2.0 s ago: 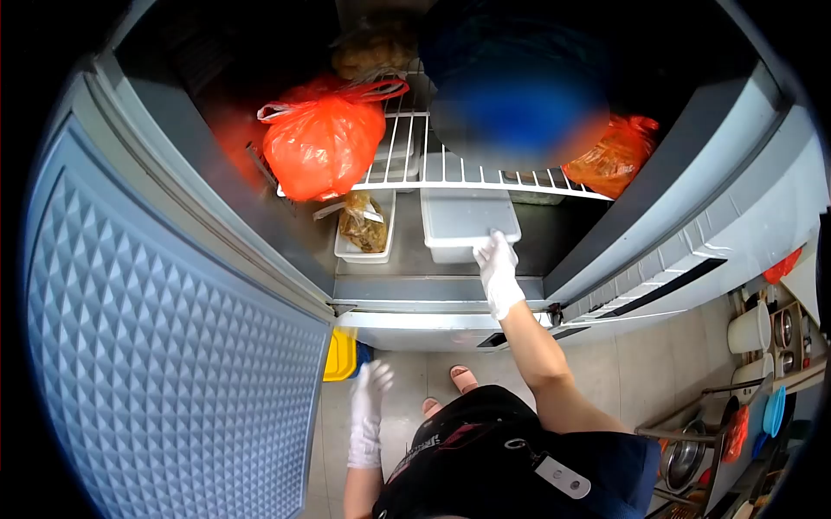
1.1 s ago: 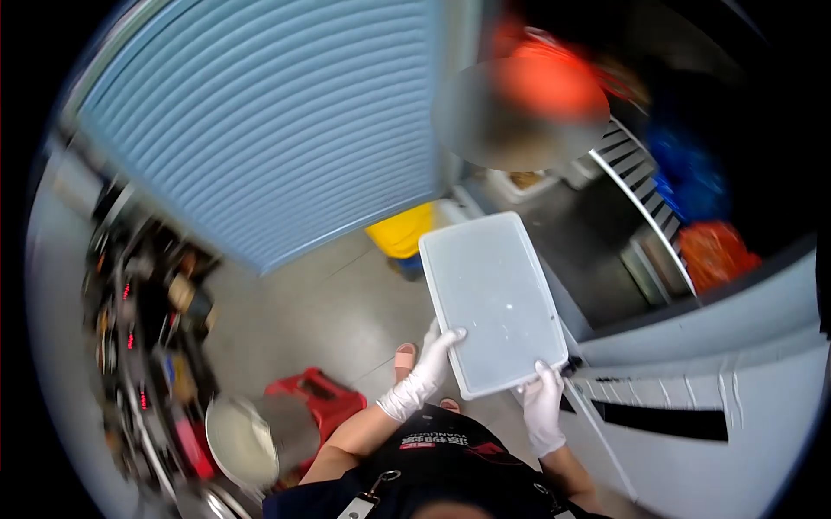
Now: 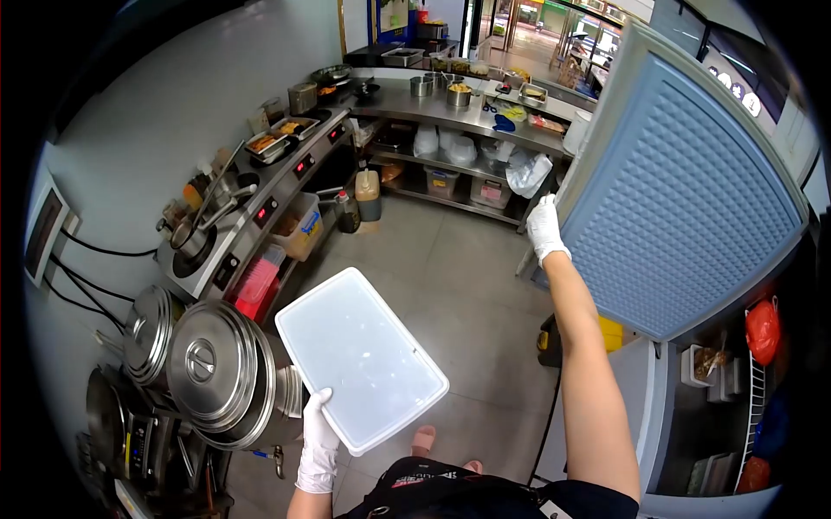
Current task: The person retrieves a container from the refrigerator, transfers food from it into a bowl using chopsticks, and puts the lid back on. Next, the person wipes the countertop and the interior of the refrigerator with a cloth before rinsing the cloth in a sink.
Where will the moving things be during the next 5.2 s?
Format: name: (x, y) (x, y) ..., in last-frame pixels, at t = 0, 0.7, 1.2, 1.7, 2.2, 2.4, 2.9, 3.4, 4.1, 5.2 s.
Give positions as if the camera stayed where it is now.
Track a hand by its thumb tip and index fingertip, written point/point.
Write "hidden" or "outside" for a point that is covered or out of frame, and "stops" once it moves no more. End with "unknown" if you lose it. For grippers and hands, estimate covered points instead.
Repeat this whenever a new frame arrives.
white rectangular plastic container: (362, 363) (475, 308) (518, 259) (463, 186) (437, 128) (424, 116) (402, 105) (398, 98) stops
translucent white plastic lid: (362, 361) (478, 309) (516, 265) (461, 192) (436, 133) (422, 120) (401, 109) (397, 105) (441, 108) (454, 114)
refrigerator door with blue textured lining: (675, 195) (375, 73) stops
left hand: (328, 392)/(337, 375) (438, 317)/(442, 314) (496, 261)/(496, 261) (447, 181)/(449, 186) (426, 116)/(429, 123) (414, 107)/(416, 113) (391, 96)/(393, 102) (387, 98)/(385, 100) (426, 78)/(427, 82) (381, 113)/(383, 118)
right hand: (534, 224)/(541, 215) (555, 402)/(565, 405) (572, 264)/(568, 264) (505, 177)/(504, 179) (466, 119)/(467, 120) (451, 104)/(452, 105) (421, 96)/(422, 99) (417, 93)/(419, 94) (452, 98)/(450, 96) (454, 96)/(455, 96)

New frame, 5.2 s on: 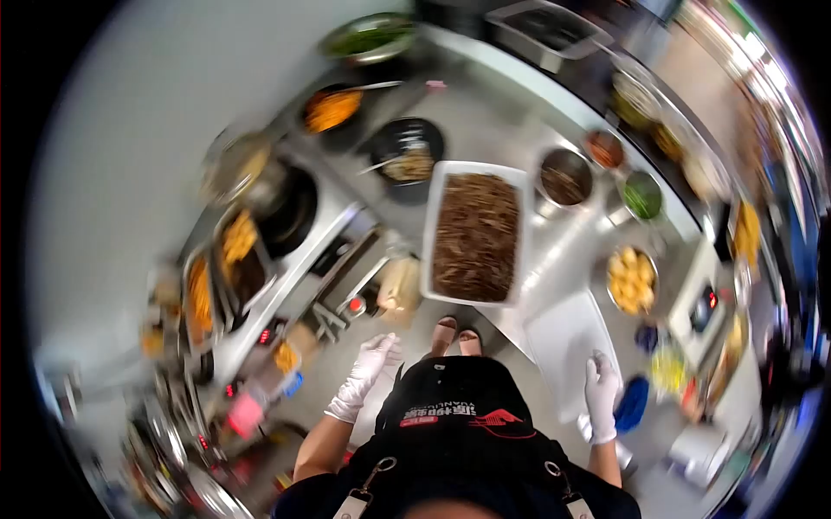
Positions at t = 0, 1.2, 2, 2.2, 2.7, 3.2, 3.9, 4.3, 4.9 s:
pair of long brown chopsticks: hidden outside outside outside (427, 452) (612, 355) (602, 228) (649, 247) (625, 303)
steel bowl of dark shredded food: (565, 180) (565, 180) (565, 180) (565, 180) (565, 180) (565, 180) (562, 183) (566, 186) (509, 188)
left hand: (392, 335)/(398, 341) outside outside outside (392, 497)/(407, 493) (430, 255)/(426, 253) (542, 159)/(537, 154) (558, 151)/(568, 145) (475, 161)/(489, 137)
right hand: (590, 364)/(596, 354) (329, 497)/(322, 491) (326, 497)/(320, 490) (303, 514)/(284, 504) (399, 454)/(396, 441) (606, 336)/(607, 322) (586, 193)/(589, 186) (619, 197)/(618, 190) (592, 240)/(592, 221)

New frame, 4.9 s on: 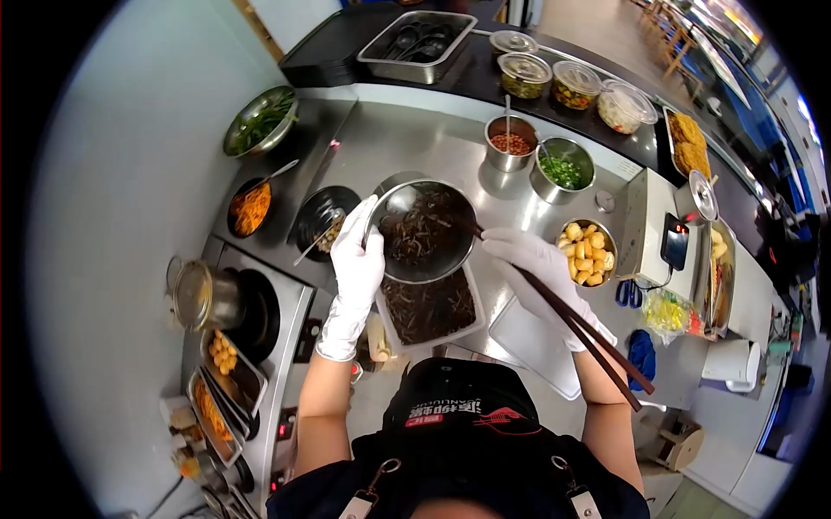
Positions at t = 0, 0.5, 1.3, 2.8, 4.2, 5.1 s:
pair of long brown chopsticks: (561, 306) (519, 358) (463, 338) (492, 275) (509, 339) (516, 294)
steel bowl of dark shredded food: (421, 231) (353, 292) (340, 315) (351, 279) (344, 298) (346, 292)
left hand: (371, 230)/(373, 201) (312, 316)/(304, 289) (309, 333)/(304, 318) (318, 293)/(309, 267) (311, 315)/(304, 292) (314, 306)/(303, 282)
right hand: (500, 263)/(490, 247) (498, 360)/(485, 347) (419, 324)/(419, 317) (514, 259)/(506, 259) (468, 314)/(464, 310) (533, 282)/(525, 281)

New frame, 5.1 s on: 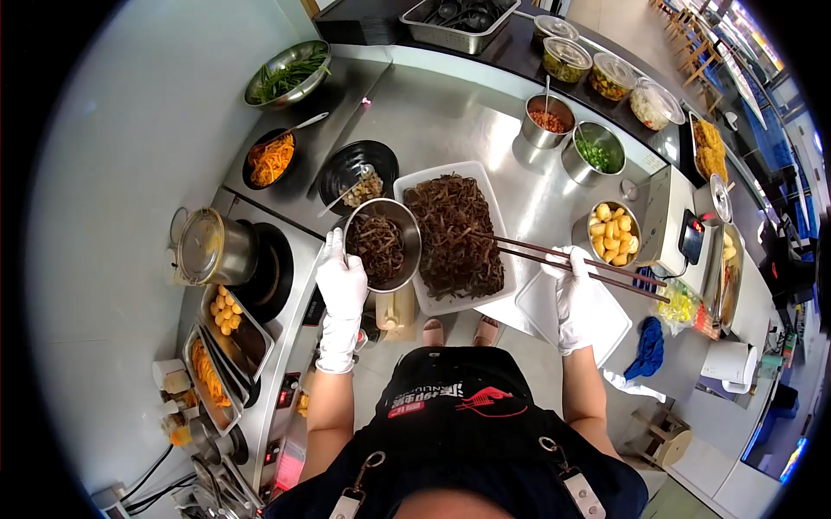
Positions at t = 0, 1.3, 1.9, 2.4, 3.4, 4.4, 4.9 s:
pair of long brown chopsticks: (558, 261) (493, 289) (515, 301) (550, 252) (434, 183) (431, 186) (428, 199)
steel bowl of dark shredded food: (380, 245) (376, 248) (371, 250) (375, 243) (363, 250) (366, 255) (361, 261)
left hand: (346, 257)/(337, 230) (339, 262)/(336, 234) (336, 267)/(333, 243) (337, 258)/(334, 232) (332, 268)/(338, 258) (330, 270)/(334, 253) (326, 280)/(329, 259)
right hand: (576, 250)/(568, 249) (455, 280)/(453, 272) (476, 267)/(470, 259) (551, 239)/(546, 238) (363, 214)/(363, 215) (361, 225)/(367, 218) (364, 231)/(367, 226)

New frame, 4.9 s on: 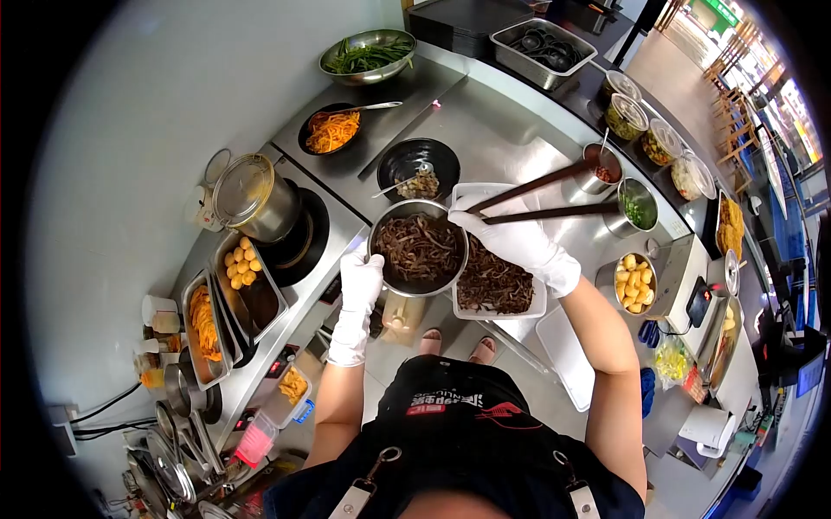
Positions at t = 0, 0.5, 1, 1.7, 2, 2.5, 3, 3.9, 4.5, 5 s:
pair of long brown chopsticks: (522, 205) (521, 170) (552, 197) (558, 191) (597, 198) (593, 331) (581, 336) (590, 323) (605, 313) (582, 323)
steel bowl of dark shredded food: (418, 248) (420, 254) (415, 255) (423, 255) (415, 245) (390, 258) (406, 253) (413, 254) stops
left hand: (378, 257)/(386, 237) (382, 258)/(388, 238) (378, 261)/(387, 246) (383, 259)/(391, 244) (380, 256)/(387, 241) (356, 273)/(360, 252) (369, 258)/(379, 240) (375, 262)/(382, 245) (386, 267)/(393, 252) (381, 262)/(388, 250)
right hand: (457, 216)/(458, 213) (479, 189)/(475, 194) (498, 204)/(492, 204) (491, 196)/(486, 200) (553, 187)/(541, 189) (547, 316)/(549, 308) (546, 305)/(546, 308) (568, 293)/(566, 289) (582, 293)/(580, 289) (548, 282)/(546, 280)

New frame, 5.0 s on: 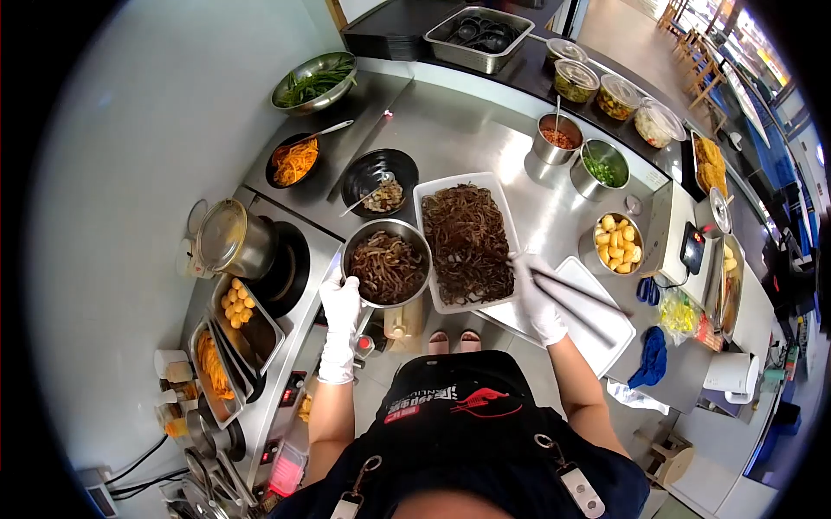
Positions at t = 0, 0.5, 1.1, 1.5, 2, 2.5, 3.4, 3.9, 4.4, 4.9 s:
pair of long brown chopsticks: (561, 295) (578, 263) (582, 214) (527, 211) (582, 201) (501, 281) (488, 283) (488, 283) (488, 283) hidden
steel bowl of dark shredded food: (387, 263) (386, 262) (393, 258) (389, 256) (387, 268) (370, 302) (362, 335) (325, 345) (207, 370) (146, 336)
steel bowl of golden tofu puffs: (614, 244) (614, 244) (614, 244) (614, 244) (614, 244) (614, 244) (614, 244) (616, 239) (611, 176) (173, 273)
left hand: (353, 275)/(357, 262) (353, 275)/(357, 262) (361, 274)/(357, 250) (358, 279)/(355, 257) (357, 296)/(357, 274) (346, 331)/(341, 310) (341, 365)/(331, 346) (305, 377)/(296, 358) (205, 404)/(197, 390) (150, 355)/(150, 354)
right hand: (516, 260)/(513, 259) (580, 248)/(573, 248) (623, 207)/(609, 203) (455, 224)/(446, 220) (514, 186)/(501, 181) (490, 269)/(483, 260) (599, 239)/(602, 224) (637, 255)/(634, 256) (651, 192)/(647, 196) (174, 258)/(179, 258)

